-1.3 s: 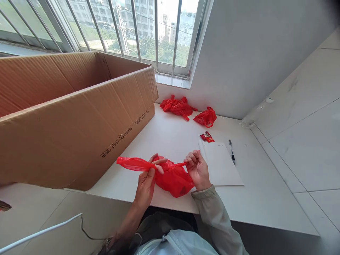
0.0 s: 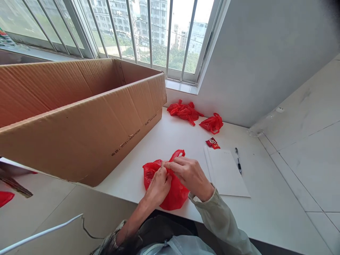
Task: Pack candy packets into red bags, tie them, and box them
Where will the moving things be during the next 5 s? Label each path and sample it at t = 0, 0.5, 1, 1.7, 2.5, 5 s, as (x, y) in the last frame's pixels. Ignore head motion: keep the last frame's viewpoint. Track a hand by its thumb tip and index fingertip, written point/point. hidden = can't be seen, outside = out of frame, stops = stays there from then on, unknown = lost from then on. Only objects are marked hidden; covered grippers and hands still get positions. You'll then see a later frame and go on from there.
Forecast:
red plastic bag of candy: (170, 187) (170, 193) (168, 186) (172, 186) (174, 189) (110, 124)
left hand: (169, 174)/(170, 175) (168, 168)/(164, 181) (171, 177)/(173, 176) (171, 180)/(175, 184) (163, 182)/(167, 186) unknown
right hand: (173, 165)/(166, 167) (168, 175)/(166, 167) (176, 185)/(178, 196) (176, 174)/(169, 176) (183, 177)/(180, 180) (113, 126)/(106, 132)

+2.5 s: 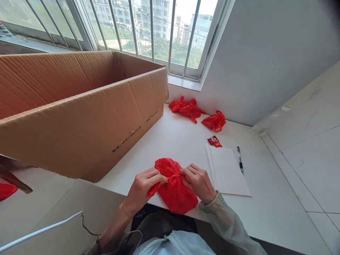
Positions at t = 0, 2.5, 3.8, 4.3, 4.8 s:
red plastic bag of candy: (175, 188) (110, 120) hidden hidden hidden
red plastic bag of candy: (190, 110) hidden (181, 107) (186, 115) (175, 176)
right hand: (185, 175)/(181, 179) (114, 121)/(107, 128) (180, 107)/(183, 104) (190, 108)/(188, 112) (192, 180)/(184, 180)

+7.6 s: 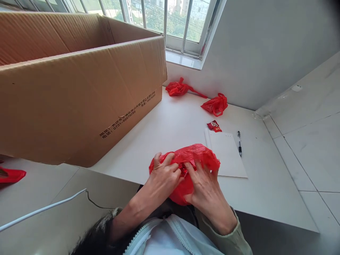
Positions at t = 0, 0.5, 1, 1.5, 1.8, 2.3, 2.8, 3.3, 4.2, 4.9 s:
red plastic bag of candy: (185, 170) (181, 171) (176, 167) (176, 165) (176, 164) (178, 167) (176, 163) (172, 165) (175, 165) (171, 166)
red candy packet: (216, 128) (216, 128) (216, 128) (216, 128) (216, 128) (216, 128) (216, 128) (216, 128) (216, 152) (184, 160)
left hand: (179, 175)/(176, 182) (146, 168)/(165, 164) (160, 173)/(162, 167) (153, 168)/(162, 160) (147, 166)/(159, 157) (160, 168)/(171, 168) (144, 166)/(158, 152) (146, 159)/(148, 146) (150, 158)/(156, 152) (137, 162)/(152, 157)
right hand: (190, 184)/(184, 161) (186, 187)/(192, 167) (183, 171)/(185, 154) (185, 164)/(187, 162) (195, 162)/(194, 163) (189, 168)/(187, 160) (188, 173)/(193, 151) (201, 168)/(196, 161) (214, 146)/(210, 143) (194, 151)/(194, 139)

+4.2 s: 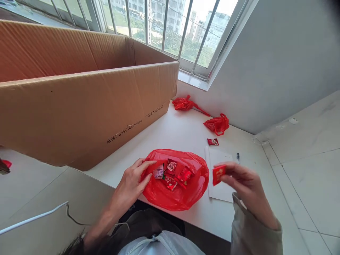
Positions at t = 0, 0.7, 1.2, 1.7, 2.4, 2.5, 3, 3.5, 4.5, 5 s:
red plastic bag of candy: (174, 180) (171, 181) (170, 173) (167, 180) (169, 178) (170, 177) (175, 165) (179, 169) (182, 175) (179, 181)
red candy packet: (219, 174) (184, 177) (184, 177) (182, 171) hidden hidden hidden hidden hidden hidden
left hand: (151, 170)/(158, 164) (139, 172)/(154, 169) (129, 133)/(139, 134) (115, 186)/(141, 159) (113, 181)/(128, 159) unknown
right hand: (217, 168)/(213, 164) (196, 169)/(196, 156) (221, 153)/(215, 141) (219, 177)/(221, 158) (248, 174)/(247, 160) (231, 179)/(233, 163) (204, 153)/(199, 151) (203, 185)/(204, 169) (205, 157)/(201, 157) (192, 170)/(187, 173)

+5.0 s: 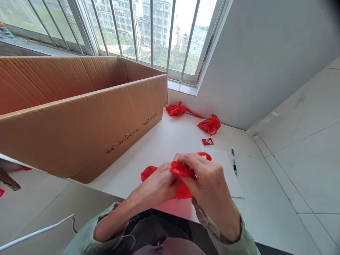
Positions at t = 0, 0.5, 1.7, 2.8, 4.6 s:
red plastic bag of candy: (178, 181) (174, 182) (174, 187) (172, 187) (172, 182)
left hand: (178, 178)/(176, 180) (185, 164)/(177, 175) (172, 164)/(179, 167) (150, 212)/(149, 165) (176, 191)/(177, 174)
right hand: (185, 166)/(181, 169) (182, 164)/(170, 154) (181, 166)/(174, 159) (208, 172)/(202, 164) (176, 180)/(173, 173)

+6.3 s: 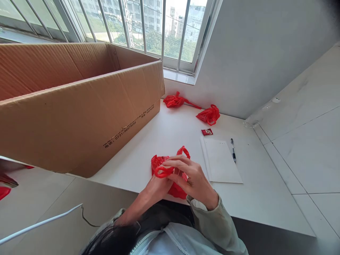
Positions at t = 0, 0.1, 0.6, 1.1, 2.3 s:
left hand: (180, 169)/(183, 170) (179, 167)/(182, 171) (176, 169)/(178, 168) (175, 176)/(176, 174) (170, 172)/(167, 179)
right hand: (171, 175)/(161, 165) (170, 176)/(166, 157) (180, 177)/(185, 187) (178, 164)/(172, 165) (184, 170)/(180, 171)

